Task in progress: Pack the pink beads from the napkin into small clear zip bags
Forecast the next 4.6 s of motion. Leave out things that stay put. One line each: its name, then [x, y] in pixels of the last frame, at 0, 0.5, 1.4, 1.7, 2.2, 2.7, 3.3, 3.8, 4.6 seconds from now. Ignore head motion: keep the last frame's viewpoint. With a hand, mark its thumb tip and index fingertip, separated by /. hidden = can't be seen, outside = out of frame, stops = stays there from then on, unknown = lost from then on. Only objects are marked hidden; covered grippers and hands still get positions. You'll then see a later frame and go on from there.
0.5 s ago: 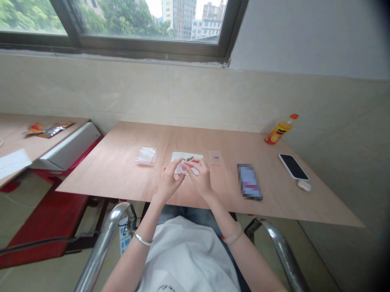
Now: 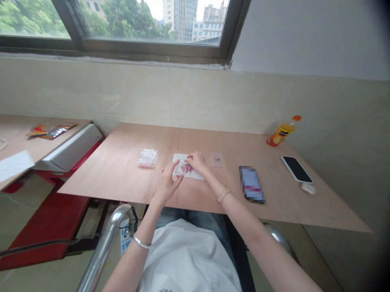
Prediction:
small clear zip bag: [179, 170] [173, 173] [175, 173] [184, 177] [190, 172] [195, 172] [198, 175] [200, 180] [206, 181]
left hand: [181, 174]/[181, 161] [178, 177]/[177, 163] [182, 174]/[177, 161] [183, 170]/[182, 166] [182, 163]/[183, 166] [185, 161]/[184, 164] [191, 166]/[192, 168] [197, 172]/[195, 172] [202, 173]/[201, 177]
right hand: [187, 159]/[187, 159] [183, 159]/[185, 154] [181, 172]/[180, 174] [189, 170]/[189, 173] [200, 164]/[198, 160] [204, 164]/[202, 168] [202, 168]/[199, 172] [199, 172]/[196, 176] [199, 174]/[201, 178]

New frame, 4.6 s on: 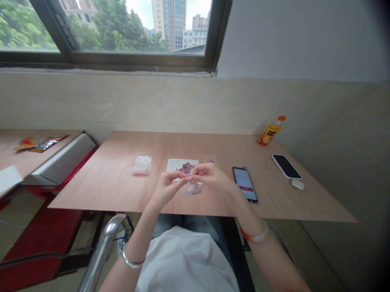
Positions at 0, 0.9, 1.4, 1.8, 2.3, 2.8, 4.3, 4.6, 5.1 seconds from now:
small clear zip bag: [194, 185] [206, 163] [213, 161] stops
small clear zip bag: hidden hidden hidden hidden [146, 164] [136, 167] [188, 184] [189, 183] [191, 184]
left hand: [192, 177]/[193, 181] [201, 160]/[204, 161] [209, 169]/[214, 169] [207, 172]/[215, 168] [139, 156]/[137, 152] [133, 165]/[132, 167] [190, 188]/[187, 194] [191, 190]/[191, 196] [193, 188]/[192, 196]
right hand: [189, 178]/[192, 182] [212, 162]/[209, 162] [222, 169]/[218, 171] [222, 175]/[214, 169] [209, 167]/[203, 166] [187, 167]/[181, 167] [188, 184]/[187, 187] [189, 187]/[189, 191] [190, 187]/[190, 190]

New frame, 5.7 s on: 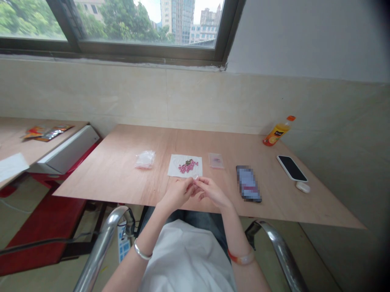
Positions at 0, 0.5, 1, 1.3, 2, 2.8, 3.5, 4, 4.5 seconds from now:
small clear zip bag: [196, 178] [193, 178] [190, 168] [187, 171] [175, 168] [167, 169] stops
left hand: [194, 186]/[193, 192] [186, 177]/[186, 184] [193, 176]/[193, 159] [191, 175]/[190, 160] [181, 168]/[178, 162] [172, 171]/[167, 162] [178, 173]/[173, 164] [177, 171]/[171, 160] [176, 171]/[171, 161]
right hand: [193, 180]/[191, 186] [193, 179]/[196, 184] [193, 169]/[193, 169] [189, 169]/[187, 170] [190, 163]/[188, 161] [182, 173]/[181, 173] [178, 165]/[178, 165] [187, 173]/[189, 172] [187, 171]/[187, 172]

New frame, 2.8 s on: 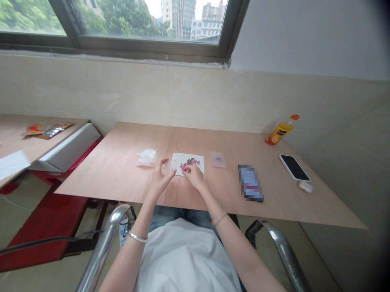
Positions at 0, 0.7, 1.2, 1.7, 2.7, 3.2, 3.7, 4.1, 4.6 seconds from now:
small clear zip bag: [169, 168] [174, 169] [173, 168] [172, 168] [174, 168] stops
left hand: [174, 170]/[169, 161] [180, 172]/[175, 163] [179, 170]/[174, 159] [179, 170]/[174, 159] [179, 169]/[174, 158] [180, 170]/[176, 159] stops
right hand: [184, 172]/[183, 172] [180, 164]/[180, 164] [188, 172]/[191, 171] [189, 170]/[189, 171] [199, 163]/[200, 162] [202, 162]/[198, 158] [201, 162]/[200, 163] [190, 158]/[189, 159] [201, 163]/[201, 161]

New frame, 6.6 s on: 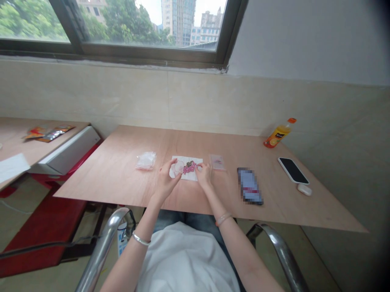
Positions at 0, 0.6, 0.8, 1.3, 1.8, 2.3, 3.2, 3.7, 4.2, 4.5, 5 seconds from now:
small clear zip bag: [176, 169] [176, 170] [176, 170] [177, 170] [174, 170] [174, 170] [176, 169] [187, 176] [192, 172] [188, 171] [194, 176]
left hand: [180, 172]/[177, 160] [180, 172]/[177, 161] [180, 173]/[178, 162] [180, 173]/[178, 162] [178, 173]/[176, 162] [177, 173]/[175, 162] [181, 171]/[177, 159] [183, 165]/[185, 166] [184, 161]/[186, 164] [182, 160]/[185, 165] [189, 166]/[189, 168]
right hand: [197, 167]/[197, 167] [198, 166]/[198, 167] [199, 164]/[198, 166] [186, 161]/[184, 161] [187, 153]/[189, 154] [179, 155]/[180, 155] [179, 170]/[182, 173] [194, 166]/[194, 169] [203, 166]/[199, 157] [200, 167]/[196, 163] [201, 167]/[199, 173]

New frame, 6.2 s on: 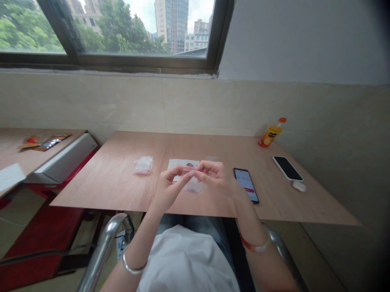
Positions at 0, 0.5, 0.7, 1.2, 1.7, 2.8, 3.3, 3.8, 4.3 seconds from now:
small clear zip bag: [193, 182] [195, 182] [195, 180] [202, 169] [215, 154] [215, 163] stops
small clear zip bag: hidden hidden hidden hidden hidden hidden [145, 163] [143, 166] [176, 163]
left hand: [194, 173]/[194, 175] [193, 173]/[194, 176] [191, 171]/[194, 174] [198, 165]/[199, 166] [205, 154]/[209, 154] [210, 174]/[215, 169] [150, 167]/[153, 160] [144, 165]/[144, 163] [181, 170]/[185, 168]
right hand: [193, 172]/[197, 180] [192, 174]/[197, 181] [195, 172]/[203, 181] [207, 166]/[201, 164] [217, 152]/[215, 152] unknown

